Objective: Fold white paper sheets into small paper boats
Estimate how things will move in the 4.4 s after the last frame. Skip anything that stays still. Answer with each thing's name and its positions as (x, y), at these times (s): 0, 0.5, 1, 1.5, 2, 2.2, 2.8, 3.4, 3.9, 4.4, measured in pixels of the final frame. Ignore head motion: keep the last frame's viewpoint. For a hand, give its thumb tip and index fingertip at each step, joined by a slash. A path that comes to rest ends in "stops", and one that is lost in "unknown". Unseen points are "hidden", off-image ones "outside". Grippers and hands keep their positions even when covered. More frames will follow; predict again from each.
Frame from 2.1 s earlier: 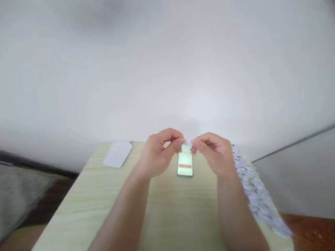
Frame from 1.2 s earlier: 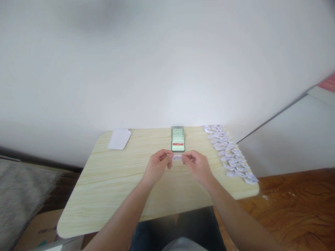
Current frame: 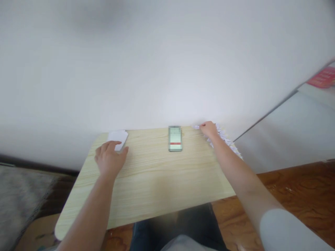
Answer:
white paper sheet: (117, 139) (117, 139) (117, 139) (118, 139) (119, 139) (119, 140) (108, 130) (169, 141) (171, 119) (166, 118)
left hand: (128, 148)/(123, 143) (122, 148)/(118, 148) (119, 149)/(114, 146) (120, 149)/(115, 146) (121, 148)/(118, 145) (120, 148)/(117, 145) (99, 135)/(100, 135) (159, 146)/(155, 146) (166, 121)/(167, 122) (162, 119)/(163, 120)
right hand: (200, 127)/(202, 124) (199, 127)/(199, 127) (174, 157)/(173, 159) (170, 164)/(169, 166) (171, 165)/(169, 166) (171, 165)/(170, 166) (171, 164)/(169, 166) (173, 142)/(172, 139) (174, 133)/(172, 114) (170, 123)/(164, 119)

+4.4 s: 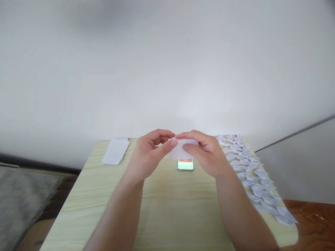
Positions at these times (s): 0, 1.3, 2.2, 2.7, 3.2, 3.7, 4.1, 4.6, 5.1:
white paper sheet: (182, 149) (182, 143) (181, 136) (182, 137) (181, 140) (184, 133) (184, 136) (180, 143) (180, 145)
left hand: (173, 139)/(174, 137) (176, 140)/(175, 136) (179, 144)/(177, 141) (182, 146)/(180, 141) (173, 139)/(170, 134) (176, 141)/(174, 138) (177, 140)/(175, 138) (174, 138)/(172, 137) (174, 139)/(172, 137)
right hand: (185, 145)/(177, 138) (188, 141)/(189, 137) (192, 138)/(193, 132) (195, 136)/(197, 134) (193, 135)/(189, 137) (194, 134)/(193, 132) (192, 136)/(191, 133) (189, 139)/(186, 140) (187, 140)/(185, 142)

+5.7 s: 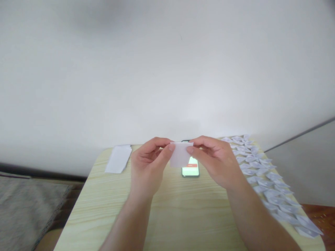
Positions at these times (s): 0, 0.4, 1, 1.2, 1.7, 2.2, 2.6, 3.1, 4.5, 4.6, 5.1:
white paper sheet: (181, 154) (183, 156) (183, 155) (183, 155) (178, 150) (176, 147) (177, 148) (182, 148) (183, 148) (182, 146) (182, 154)
left hand: (174, 146)/(173, 146) (175, 146)/(174, 148) (174, 145)/(174, 148) (174, 145)/(174, 148) (168, 142)/(168, 143) (164, 140)/(164, 141) (165, 140)/(164, 141) (178, 147)/(176, 140) (171, 148)/(179, 150) (170, 148)/(178, 148) (173, 154)/(174, 148)
right hand: (189, 148)/(187, 149) (191, 146)/(189, 150) (188, 147)/(188, 154) (188, 146)/(189, 154) (186, 149)/(186, 158) (186, 151)/(191, 162) (186, 157)/(187, 166) (189, 145)/(190, 150) (193, 144)/(188, 137) (190, 146)/(185, 144) (189, 152)/(188, 156)

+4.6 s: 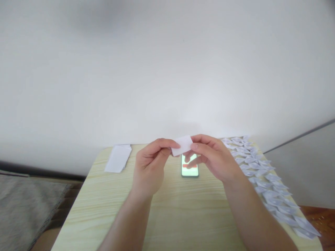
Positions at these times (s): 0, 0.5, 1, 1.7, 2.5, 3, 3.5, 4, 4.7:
white paper sheet: (182, 146) (182, 153) (182, 156) (182, 158) (181, 159) (184, 154) (189, 161) (190, 213) outside
left hand: (171, 148)/(178, 148) (173, 154)/(174, 147) (179, 153)/(179, 153) (180, 154)/(179, 156) (179, 155)/(176, 161) (179, 151)/(172, 164) (186, 164)/(178, 176) (185, 221)/(185, 230) outside
right hand: (190, 146)/(185, 144) (189, 152)/(188, 155) (187, 153)/(186, 155) (187, 154)/(187, 158) (187, 154)/(188, 158) (188, 148)/(190, 153) (195, 156)/(197, 159) (198, 221)/(197, 203) outside

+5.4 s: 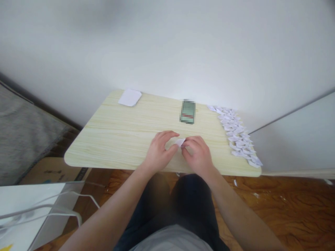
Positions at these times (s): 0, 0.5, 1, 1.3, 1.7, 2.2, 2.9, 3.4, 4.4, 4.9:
white paper sheet: (180, 142) (176, 151) (171, 153) (171, 153) (170, 153) (169, 153) (170, 153) (169, 153) (170, 153) (170, 159)
left hand: (174, 144)/(180, 136) (171, 151)/(178, 147) (165, 156)/(168, 154) (162, 162)/(169, 163) (162, 163)/(170, 162) (162, 165)/(170, 163) (163, 166)/(171, 163) (163, 167)/(172, 163) (163, 167)/(172, 163) (168, 178)/(175, 167)
right hand: (185, 147)/(181, 148) (179, 156)/(174, 157) (176, 163)/(172, 161) (178, 161)/(176, 160) (176, 156)/(176, 157) (175, 156)/(176, 157) (176, 156)/(176, 158) (175, 156)/(176, 157) (177, 156)/(178, 153) (176, 161)/(176, 158)

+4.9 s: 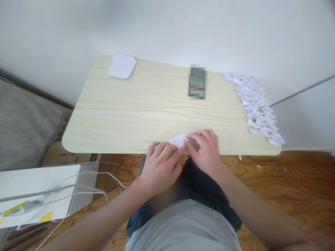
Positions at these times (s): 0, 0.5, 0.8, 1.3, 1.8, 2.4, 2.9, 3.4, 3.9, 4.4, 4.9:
white paper sheet: (179, 140) (180, 141) (180, 140) (181, 138) (181, 138) (178, 140) (181, 147) (183, 151) stops
left hand: (179, 161)/(186, 149) (175, 154)/(181, 149) (177, 147)/(178, 147) (178, 143)/(176, 145) (177, 143)/(175, 144) (182, 159)/(186, 151) (176, 152)/(180, 146) (178, 158)/(180, 152) (175, 157)/(180, 153) stops
right hand: (186, 142)/(186, 138) (186, 140)/(185, 141) (186, 143)/(184, 142) (183, 145)/(184, 145) (184, 144)/(184, 144) (184, 135)/(182, 135) (186, 140)/(184, 142) (188, 156)/(186, 152) (190, 157)/(186, 152) stops

